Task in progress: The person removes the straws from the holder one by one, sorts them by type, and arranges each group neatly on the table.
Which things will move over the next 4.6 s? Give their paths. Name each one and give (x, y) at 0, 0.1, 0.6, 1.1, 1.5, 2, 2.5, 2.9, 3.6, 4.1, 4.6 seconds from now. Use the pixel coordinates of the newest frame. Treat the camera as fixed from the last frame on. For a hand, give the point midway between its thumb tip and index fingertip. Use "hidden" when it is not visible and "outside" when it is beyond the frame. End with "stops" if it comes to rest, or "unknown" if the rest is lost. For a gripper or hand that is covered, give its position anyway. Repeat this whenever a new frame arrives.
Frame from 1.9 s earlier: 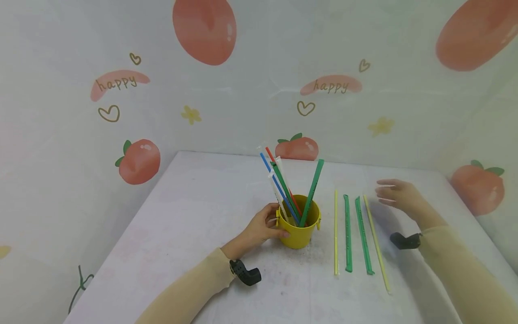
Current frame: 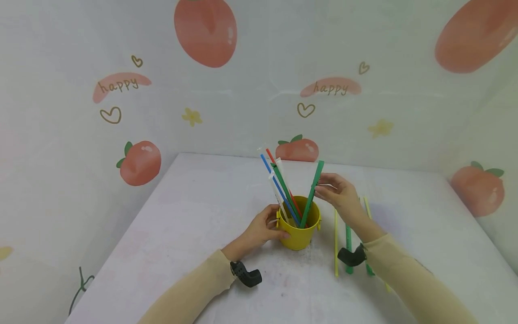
green wrapped straw: (312, 194) (313, 194) (312, 193) (323, 181) (351, 162) (380, 162) (381, 194) (385, 216) (387, 238) stops
right hand: (315, 185) (315, 185) (315, 183) (331, 161) (367, 137) (397, 133) (385, 165) (381, 187) (379, 209) (379, 212) (378, 213)

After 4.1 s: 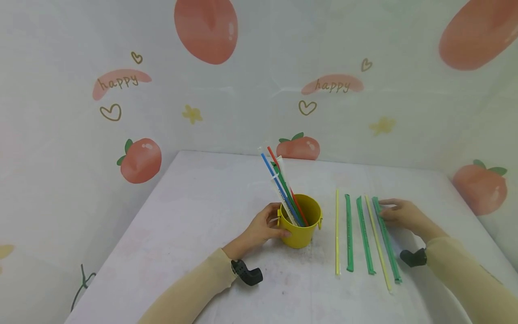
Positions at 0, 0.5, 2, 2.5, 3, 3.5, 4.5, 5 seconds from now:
right hand: (380, 211) (379, 211) (381, 212) (378, 171) (333, 161) (292, 178) (281, 187) (281, 187)

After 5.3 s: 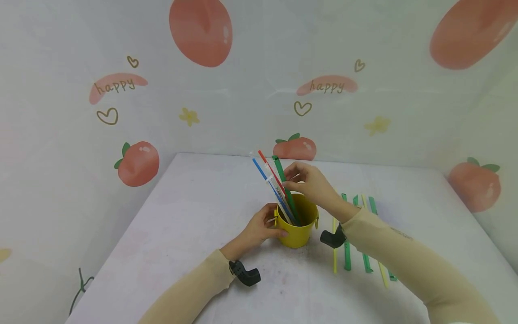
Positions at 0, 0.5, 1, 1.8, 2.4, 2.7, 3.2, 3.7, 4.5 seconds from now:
green wrapped straw: (287, 189) (307, 165) (353, 136) (376, 175) (385, 210) (391, 220) (395, 232) (393, 238) (393, 240)
right hand: (282, 181) (305, 148) (364, 112) (380, 152) (380, 186) (383, 196) (386, 209) (387, 215) (386, 216)

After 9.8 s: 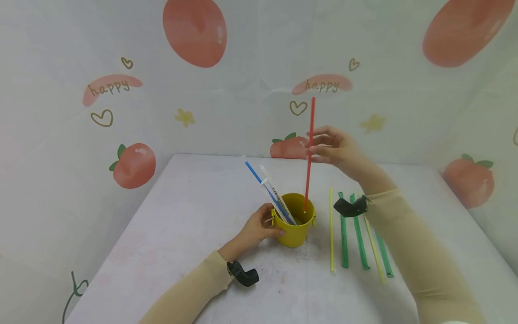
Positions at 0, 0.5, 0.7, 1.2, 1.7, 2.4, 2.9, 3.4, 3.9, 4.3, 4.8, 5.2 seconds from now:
red straw: (310, 155) (382, 122) (392, 135) (389, 180) (398, 208) (405, 236) (402, 237) (401, 238) (400, 238) (398, 238) (395, 236) (391, 227)
right hand: (309, 143) (390, 101) (401, 113) (392, 160) (396, 188) (397, 215) stops

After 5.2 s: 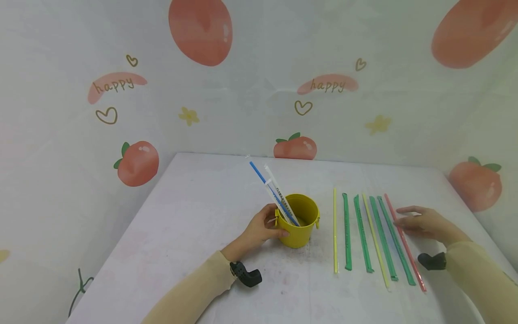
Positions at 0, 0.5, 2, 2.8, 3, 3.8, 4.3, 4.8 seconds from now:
white paper-wrapped straw with print: (281, 195) (281, 195) (281, 195) (281, 196) (281, 195) (299, 165) (347, 132) (381, 148)
right hand: (398, 218) (397, 181) (279, 171) (275, 190) (275, 190) (295, 152) (348, 109) (386, 127)

